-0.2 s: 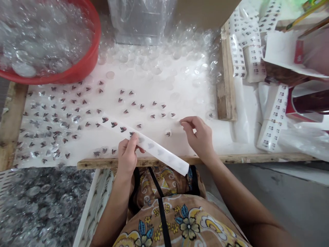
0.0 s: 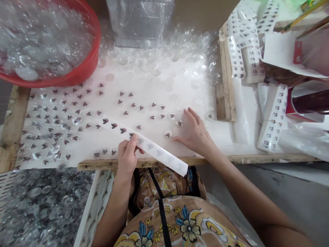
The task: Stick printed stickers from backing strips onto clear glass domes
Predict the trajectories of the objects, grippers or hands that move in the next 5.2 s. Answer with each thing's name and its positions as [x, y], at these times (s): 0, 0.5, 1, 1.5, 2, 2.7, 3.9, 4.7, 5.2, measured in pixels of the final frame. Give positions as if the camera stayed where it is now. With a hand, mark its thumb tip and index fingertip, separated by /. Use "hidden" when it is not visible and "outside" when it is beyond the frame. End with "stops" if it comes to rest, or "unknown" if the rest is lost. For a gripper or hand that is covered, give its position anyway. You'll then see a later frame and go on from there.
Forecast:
white sticker backing strip: [144, 145] [144, 144] [144, 145] [144, 146] [117, 161] [120, 148] [165, 128] [166, 124] [167, 124]
clear glass dome with sticker: [168, 135] [168, 135] [158, 139] hidden hidden hidden hidden hidden hidden
clear glass dome with sticker: [179, 123] [171, 126] [166, 127] hidden hidden hidden hidden hidden hidden
left hand: [135, 135]/[139, 151] [135, 134]/[137, 151] [135, 134]/[138, 151] [135, 135]/[134, 152] [103, 158]/[115, 160] [108, 144]/[121, 156] [155, 121]/[161, 128] [151, 122]/[155, 126] [154, 123]/[157, 129]
right hand: [172, 136]/[181, 112] [168, 139]/[173, 113] [156, 135]/[158, 106] [145, 139]/[146, 105] [84, 150]/[73, 119] [106, 110]/[100, 107] [167, 127]/[162, 129] [167, 122]/[164, 122] [168, 123]/[166, 125]

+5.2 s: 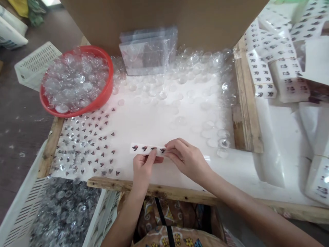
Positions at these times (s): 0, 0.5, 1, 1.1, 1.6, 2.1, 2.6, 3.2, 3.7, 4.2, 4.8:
white sticker backing strip: [169, 152] [169, 153] [169, 154] [169, 154] [169, 154] [170, 154] [171, 155] [171, 155] [170, 155] [169, 153] [176, 155]
clear glass dome with sticker: hidden [177, 126] [172, 128] [172, 129] [168, 136] stops
left hand: [155, 150]/[160, 154] [155, 148]/[157, 153] [155, 149]/[157, 153] [155, 149]/[157, 153] [155, 149]/[157, 153] [156, 148]/[158, 154] [157, 149]/[159, 155] [159, 149]/[160, 153] [158, 149]/[160, 154] [154, 147]/[159, 154] [148, 146]/[157, 155]
right hand: [169, 152]/[167, 154] [182, 122]/[186, 124] [177, 126]/[176, 128] [176, 128]/[174, 131] [179, 120]/[178, 117] [188, 123]/[182, 120] [184, 121]/[184, 116] [177, 118]/[177, 111] [171, 111]/[166, 110] [157, 142]/[155, 141] [172, 115]/[173, 117]

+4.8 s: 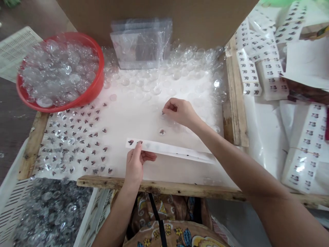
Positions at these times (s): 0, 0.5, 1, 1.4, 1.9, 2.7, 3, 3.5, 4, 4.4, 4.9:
white sticker backing strip: [170, 150] [170, 153] [171, 159] [163, 160] [156, 155] [165, 158] [166, 158] [170, 165] [164, 160] [163, 161] [168, 159]
clear glass dome with sticker: [163, 113] [162, 116] [160, 121] stops
left hand: [142, 142]/[151, 151] [143, 142]/[151, 151] [141, 143]/[154, 154] [155, 150]/[155, 152] [159, 152]/[156, 155] [157, 149]/[157, 152] [157, 150]/[157, 153] [160, 153]/[157, 158] [161, 154]/[158, 160] [162, 154]/[158, 160] [159, 152]/[160, 156]
right hand: [166, 111]/[167, 112] [165, 115]/[163, 115] [149, 139]/[145, 139] [150, 143]/[143, 142] [149, 143]/[146, 145] [170, 125]/[170, 127] [171, 125]/[168, 124] [140, 138]/[141, 140] [142, 140]/[141, 138] [143, 140]/[140, 140] [182, 121]/[182, 122]

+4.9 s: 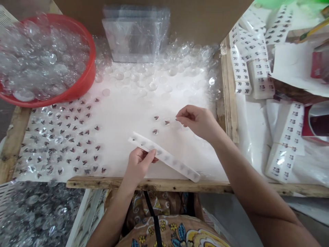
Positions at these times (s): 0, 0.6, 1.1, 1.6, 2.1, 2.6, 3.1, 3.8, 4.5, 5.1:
white sticker backing strip: [164, 156] [164, 157] [164, 157] [154, 190] [115, 211] [168, 152] [198, 148] [245, 131] [244, 130] [247, 131]
white strip of printed stickers: hidden hidden hidden hidden hidden hidden [146, 142] [156, 147] stops
left hand: [156, 150]/[155, 154] [156, 149]/[155, 153] [155, 150]/[156, 154] [140, 160]/[139, 166] [130, 156]/[130, 163] [147, 144]/[145, 146] [149, 145]/[146, 146] [148, 146]/[145, 148] stops
right hand: [178, 118]/[178, 119] [178, 124]/[175, 126] [174, 120]/[170, 115] [138, 140]/[131, 123] [131, 146]/[124, 142] [148, 143]/[151, 142] [183, 131]/[182, 134] [244, 118]/[246, 114] [252, 116]/[249, 112] [254, 112]/[250, 109]

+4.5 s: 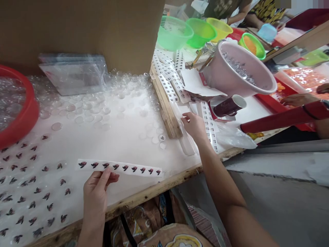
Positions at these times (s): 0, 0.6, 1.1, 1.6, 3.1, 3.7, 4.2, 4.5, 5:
white sticker backing strip: [184, 129] [185, 129] [183, 131] [179, 137] hidden hidden hidden hidden hidden
white strip of printed stickers: [120, 168] [121, 168] [121, 169] [105, 167] outside [16, 174] [22, 171] stops
clear glass dome with sticker: hidden hidden hidden hidden [103, 131] [100, 136] [96, 142] [93, 146] [93, 146]
left hand: [111, 169]/[110, 173] [111, 168]/[110, 173] [112, 168]/[111, 173] [94, 171]/[97, 177] [49, 157]/[57, 160] [70, 155]/[77, 159] [68, 154]/[79, 159] [63, 155]/[75, 157] [65, 155]/[76, 159]
right hand: [184, 118]/[182, 116] [183, 115]/[181, 113] [180, 116]/[178, 115] [143, 158]/[139, 154] [106, 129]/[108, 129] [90, 142]/[88, 139] [81, 148]/[81, 153] [93, 127]/[95, 128] [98, 127]/[100, 127]

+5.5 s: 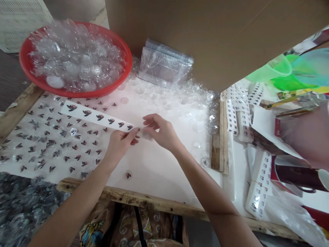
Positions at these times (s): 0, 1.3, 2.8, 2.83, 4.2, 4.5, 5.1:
white strip of printed stickers: [107, 121] [119, 120] [128, 124] [128, 124] [130, 126] stops
clear glass dome with sticker: hidden [177, 118] hidden hidden [167, 140] stops
left hand: [139, 128]/[139, 137] [134, 126]/[134, 130] [137, 127]/[137, 134] stops
right hand: [150, 126]/[148, 121] [179, 118]/[181, 119] [146, 132]/[143, 135] [147, 133]/[143, 136] [163, 123]/[163, 120] [160, 113]/[158, 114] [167, 116]/[168, 117]

